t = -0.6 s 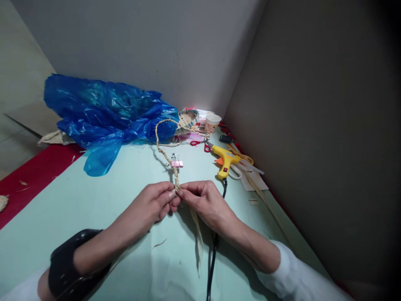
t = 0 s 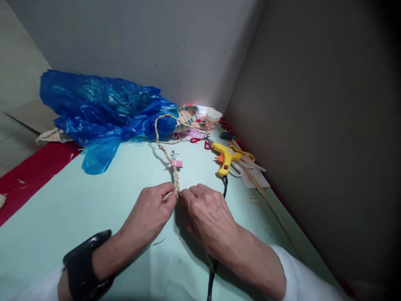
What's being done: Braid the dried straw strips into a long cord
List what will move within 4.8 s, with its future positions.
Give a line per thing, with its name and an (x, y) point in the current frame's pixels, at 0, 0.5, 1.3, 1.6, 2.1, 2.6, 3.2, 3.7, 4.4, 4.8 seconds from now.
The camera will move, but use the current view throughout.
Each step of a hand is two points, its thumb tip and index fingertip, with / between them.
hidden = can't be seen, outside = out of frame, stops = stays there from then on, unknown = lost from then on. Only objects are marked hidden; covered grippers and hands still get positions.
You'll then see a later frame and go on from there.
left hand: (178, 191)/(173, 205) (178, 192)/(171, 205) (173, 195)/(173, 207) (169, 195)/(170, 209) (168, 197)/(164, 217) (180, 217)/(182, 225) (178, 192)/(176, 199) (176, 196)/(181, 199) (179, 198)/(181, 203) (177, 194)/(178, 187)
right hand: (193, 206)/(186, 206) (181, 224)/(173, 219) (178, 196)/(179, 208) (179, 199)/(179, 208) (177, 194)/(186, 210) (171, 193)/(167, 211) (176, 195)/(174, 216) (179, 203)/(175, 211) (169, 225)/(169, 227) (179, 190)/(177, 190)

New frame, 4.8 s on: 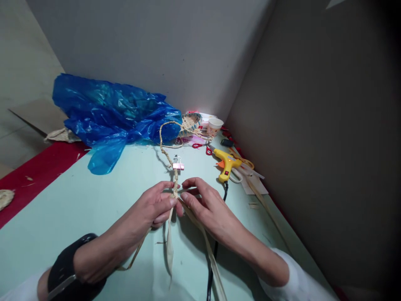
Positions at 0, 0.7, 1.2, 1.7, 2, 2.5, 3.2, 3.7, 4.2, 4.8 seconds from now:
left hand: (181, 196)/(181, 190) (173, 201)/(172, 215) (171, 224)/(181, 227) (171, 193)/(170, 203) (184, 198)/(182, 201) (183, 204)/(177, 212) (185, 204)/(185, 207) (184, 206)/(179, 197) (175, 202)/(176, 209) (189, 245)/(181, 264)
right hand: (183, 192)/(180, 192) (181, 199)/(186, 217) (175, 198)/(169, 216) (177, 197)/(180, 216) (179, 200)/(182, 220) (190, 217)/(187, 218) (183, 202)/(182, 198) (179, 203)/(176, 197) (179, 204)/(181, 221) (178, 202)/(172, 212)

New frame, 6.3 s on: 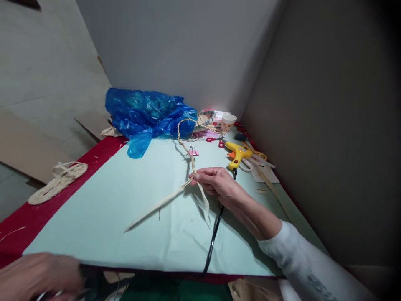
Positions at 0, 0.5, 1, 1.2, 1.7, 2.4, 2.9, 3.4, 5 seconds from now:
right hand: (192, 177)/(191, 183) (198, 172)/(196, 174) (192, 175)/(192, 180) (193, 175)/(192, 183) (194, 182)/(190, 191) (194, 198)/(187, 198) (190, 178)/(189, 176) (187, 183)/(187, 195) (191, 183)/(190, 193)

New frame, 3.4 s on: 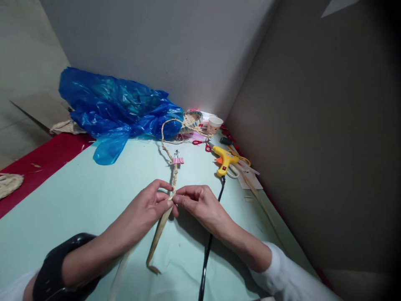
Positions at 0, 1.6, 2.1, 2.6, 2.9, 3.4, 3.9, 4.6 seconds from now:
loose dried straw strip: (258, 196) (258, 196) (258, 196) (254, 182) (260, 190) (194, 189) (198, 201) (183, 204)
left hand: (178, 198)/(174, 191) (183, 198)/(181, 204) unknown
right hand: (175, 199)/(174, 214) (180, 200)/(178, 212) (180, 207)/(182, 211) (256, 180)/(253, 183) (259, 187)/(255, 189) (199, 192)/(197, 196) (186, 197)/(190, 203) (182, 207)/(188, 212)

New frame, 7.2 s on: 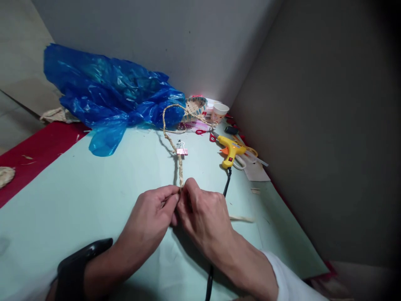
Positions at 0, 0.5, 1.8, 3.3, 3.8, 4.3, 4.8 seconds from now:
left hand: (181, 194)/(189, 197) (182, 195)/(189, 191) (176, 192)/(175, 185) (184, 190)/(184, 188) (186, 200)/(189, 203) (183, 198)/(185, 201) (179, 199)/(185, 195)
right hand: (183, 198)/(183, 199) (188, 205)/(182, 212) (178, 193)/(171, 201) (180, 195)/(171, 207) (187, 204)/(185, 213) (174, 240)/(173, 244) (179, 194)/(173, 192)

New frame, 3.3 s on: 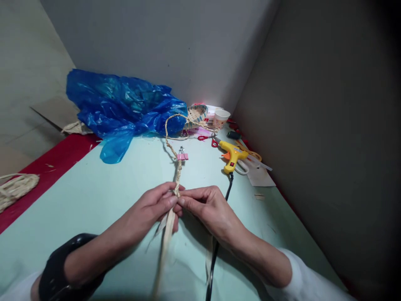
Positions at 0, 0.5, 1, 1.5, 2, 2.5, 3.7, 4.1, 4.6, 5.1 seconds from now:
braided straw cord: (179, 173) (179, 176) (177, 177) (175, 178) (176, 178) (175, 179) (177, 183) (173, 181) (170, 178) (167, 170)
left hand: (182, 195)/(183, 193) (184, 204)/(188, 207) (181, 202)/(184, 205) (177, 203)/(184, 199) (171, 206)/(173, 205) (177, 219)/(170, 238) (180, 212)/(175, 222) (181, 210)/(170, 221) (170, 207)/(170, 215) (160, 194)/(157, 202)
right hand: (177, 199)/(169, 210) (186, 208)/(184, 217) (172, 243)/(172, 248) (177, 198)/(173, 196) (176, 204)/(176, 220) (177, 203)/(179, 219) (183, 216)/(183, 219) (171, 244)/(173, 244) (178, 151)/(183, 157) (175, 148)/(176, 149)

